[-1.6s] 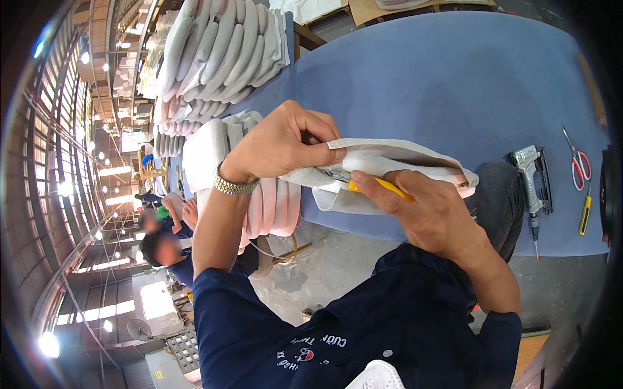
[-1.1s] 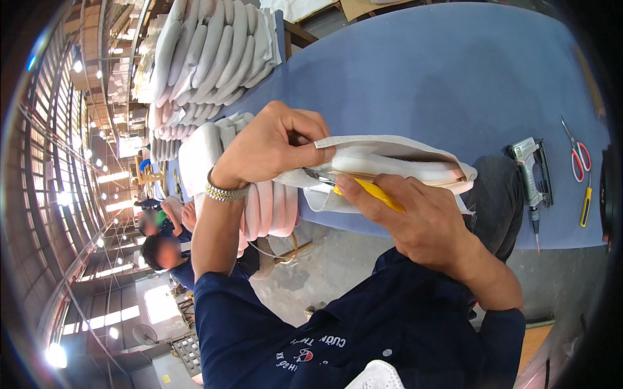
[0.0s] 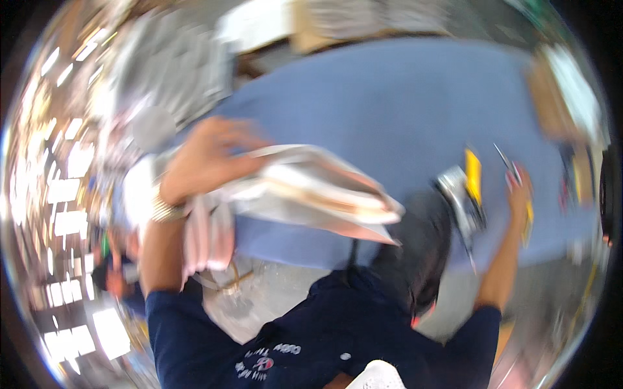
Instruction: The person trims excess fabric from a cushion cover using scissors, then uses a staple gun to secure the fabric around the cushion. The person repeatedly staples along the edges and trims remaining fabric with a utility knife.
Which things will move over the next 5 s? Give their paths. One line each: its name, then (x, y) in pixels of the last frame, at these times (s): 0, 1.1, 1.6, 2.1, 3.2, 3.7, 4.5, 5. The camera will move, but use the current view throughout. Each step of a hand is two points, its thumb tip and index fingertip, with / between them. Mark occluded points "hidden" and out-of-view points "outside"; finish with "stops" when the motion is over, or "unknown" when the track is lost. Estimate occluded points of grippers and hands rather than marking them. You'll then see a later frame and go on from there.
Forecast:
grey fabric-covered cushion: (307, 193) (280, 239) (281, 250) (277, 260) (273, 256) (272, 252) (273, 249) (273, 246)
red and white scissors: (510, 167) (352, 272) (295, 294) (290, 297) (285, 290) (280, 292) (281, 289) (277, 286)
left hand: (261, 163)/(264, 154) (261, 220)/(262, 208) (241, 243)/(242, 238) (236, 251)/(240, 248) (242, 247)/(246, 243) (241, 240)/(244, 237) (239, 234)/(242, 231) (241, 232)/(244, 228)
right hand: (509, 181)/(512, 168) (359, 290)/(366, 234) (309, 299)/(318, 259) (303, 299)/(313, 265) (295, 291)/(302, 261) (293, 300)/(303, 260) (292, 295)/(303, 259) (287, 292)/(297, 256)

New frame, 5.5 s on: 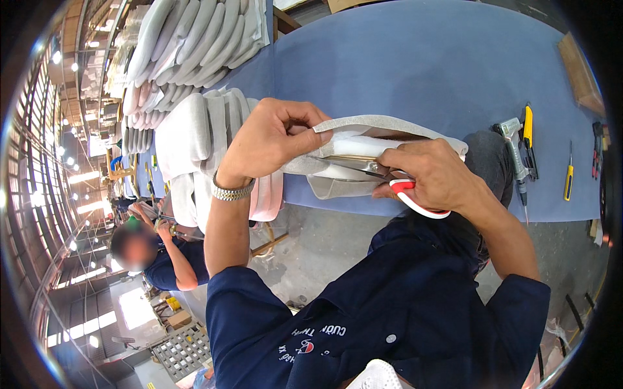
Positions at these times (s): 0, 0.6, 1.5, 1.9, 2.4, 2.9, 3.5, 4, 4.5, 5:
grey fabric-covered cushion: (365, 153) (359, 159) (366, 145) (364, 140) (367, 143) (348, 168) (385, 201) (394, 203) (384, 199) (337, 191)
red and white scissors: (393, 179) (386, 142) (363, 112) (361, 105) (388, 112) (531, 148) (434, 115) (442, 149) (424, 151) (442, 137)
left hand: (324, 136)/(323, 137) (331, 106)/(327, 124) (305, 47)/(324, 56) (314, 49)/(332, 64) (291, 55)/(311, 69) (244, 182)/(259, 190) (296, 237)/(306, 241) (386, 182)/(387, 165) (423, 144)/(423, 125) (307, 124)/(307, 123)
right hand: (375, 203)/(387, 171) (371, 167)/(374, 122) (362, 113)/(358, 97) (356, 104)/(356, 91) (375, 119)/(378, 108) (515, 136)/(518, 126) (422, 111)/(427, 118) (431, 141)/(427, 144) (416, 142)/(407, 146) (437, 139)/(442, 123)

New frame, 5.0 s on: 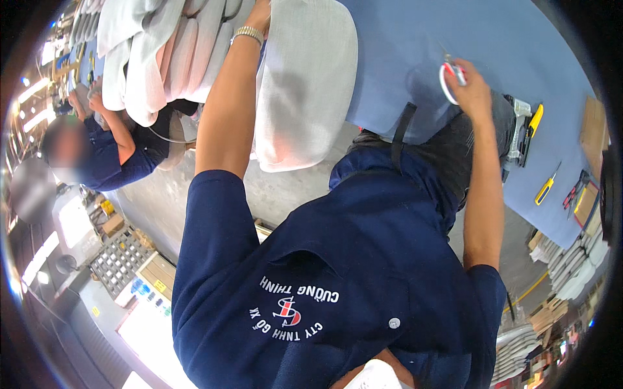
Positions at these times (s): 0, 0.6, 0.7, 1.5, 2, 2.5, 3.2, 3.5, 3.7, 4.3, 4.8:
grey fabric-covered cushion: (304, 83) (340, 83) (349, 79) (390, 15) (375, 18) (374, 17) outside outside (329, 0) (430, 45) (444, 79)
red and white scissors: (451, 73) (475, 71) (475, 71) (475, 71) (475, 71) (475, 71) (475, 71) (475, 71) (469, 67) (460, 62) (484, 56)
left hand: outside/(292, 0) (261, 6)/(269, 9) (258, 7)/(269, 11) (329, 75)/(318, 60) (344, 83)/(319, 56) (335, 82)/(310, 60) (270, 51)/(265, 15) outside outside unknown
right hand: (445, 71)/(455, 60) (408, 95)/(408, 87) (429, 86)/(424, 74) (457, 8)/(468, 1) outside (338, 63)/(333, 52) (328, 44)/(324, 34) (498, 57)/(504, 50) (479, 84)/(490, 73) (464, 80)/(471, 65) (477, 56)/(489, 59)

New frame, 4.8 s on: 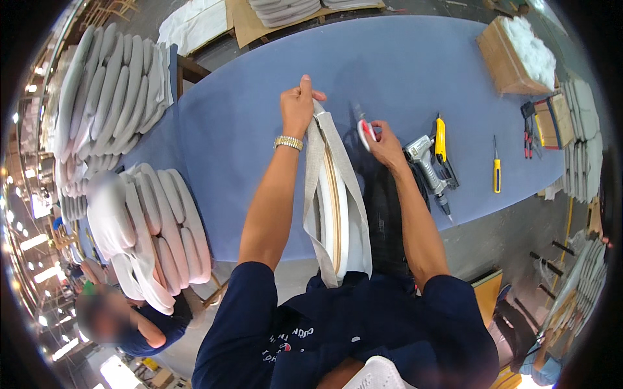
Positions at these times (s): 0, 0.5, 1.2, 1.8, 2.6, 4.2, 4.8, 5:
red and white scissors: (364, 128) (363, 126) (373, 129) (355, 159) (346, 159) (342, 156) stops
left hand: (309, 76)/(319, 96) (329, 163)/(319, 119) (324, 128)/(321, 106) (319, 118)/(313, 113) (314, 118)/(309, 107) (308, 122)/(306, 119) stops
right hand: (357, 139)/(372, 124) (348, 148)/(358, 122) (352, 132)/(361, 126) (341, 162)/(339, 163) (339, 136)/(337, 172) (333, 136)/(339, 173) (326, 147)/(340, 168) (326, 148)/(340, 170)

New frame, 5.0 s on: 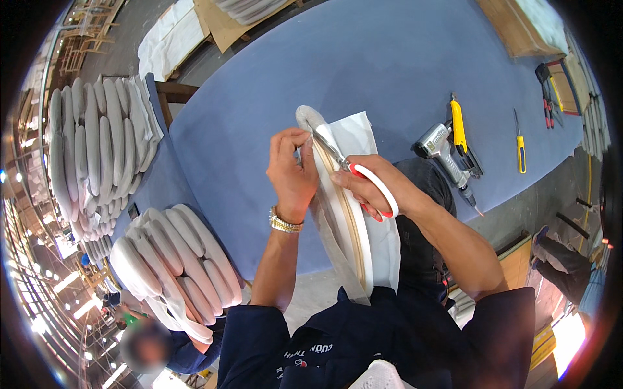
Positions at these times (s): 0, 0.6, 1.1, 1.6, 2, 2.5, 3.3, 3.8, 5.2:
red and white scissors: (352, 169) (352, 174) (349, 171) (344, 172) (344, 175) (344, 173) (341, 169) (402, 134) hidden
left hand: (308, 139)/(307, 136) (304, 134)/(296, 130) (303, 147)/(303, 142) (303, 150)/(304, 141) (297, 142)/(295, 140) (294, 141)/(291, 135) (294, 141)/(297, 127) (289, 149)/(286, 139) (343, 263)/(339, 254)
right hand: (333, 175)/(353, 193) (338, 157)/(347, 198) (338, 154)/(345, 198) (322, 167)/(343, 194) (331, 159)/(342, 199) (330, 159)/(342, 197) (320, 163)/(341, 193) (386, 149)/(396, 138) (338, 181)/(336, 148)

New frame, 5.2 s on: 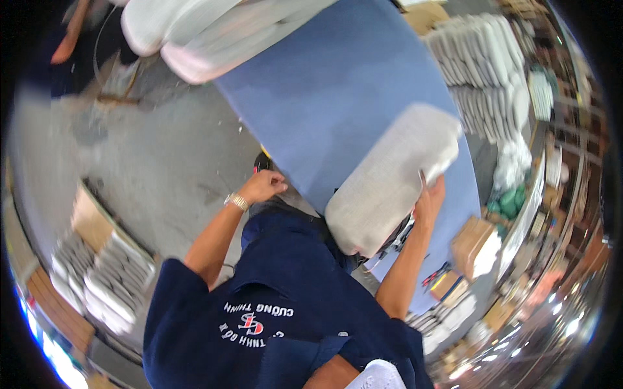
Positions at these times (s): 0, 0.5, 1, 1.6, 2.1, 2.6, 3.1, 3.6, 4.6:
grey fabric-covered cushion: (392, 180) (396, 145) (397, 148) (396, 146) (379, 136) (389, 137) (392, 140) (393, 134) (391, 141)
silver pneumatic staple gun: (397, 236) (397, 236) (397, 236) (397, 236) (397, 236) (403, 225) (420, 213) (374, 178) (356, 187)
left hand: (287, 188)/(283, 178) (342, 173)/(345, 136) (333, 171)/(333, 145) (328, 166)/(338, 143) (319, 154)/(314, 134) (333, 158)/(325, 136) (337, 159)/(336, 136) (334, 156)/(339, 135) (325, 167)/(337, 143)
right hand: (419, 171)/(430, 164) (406, 157)/(393, 134) (356, 173)/(359, 167) (346, 167)/(351, 166) (384, 181)/(385, 176) (399, 224)/(409, 225) (399, 217)/(405, 209) (355, 189)/(357, 181) (339, 200)/(346, 187)

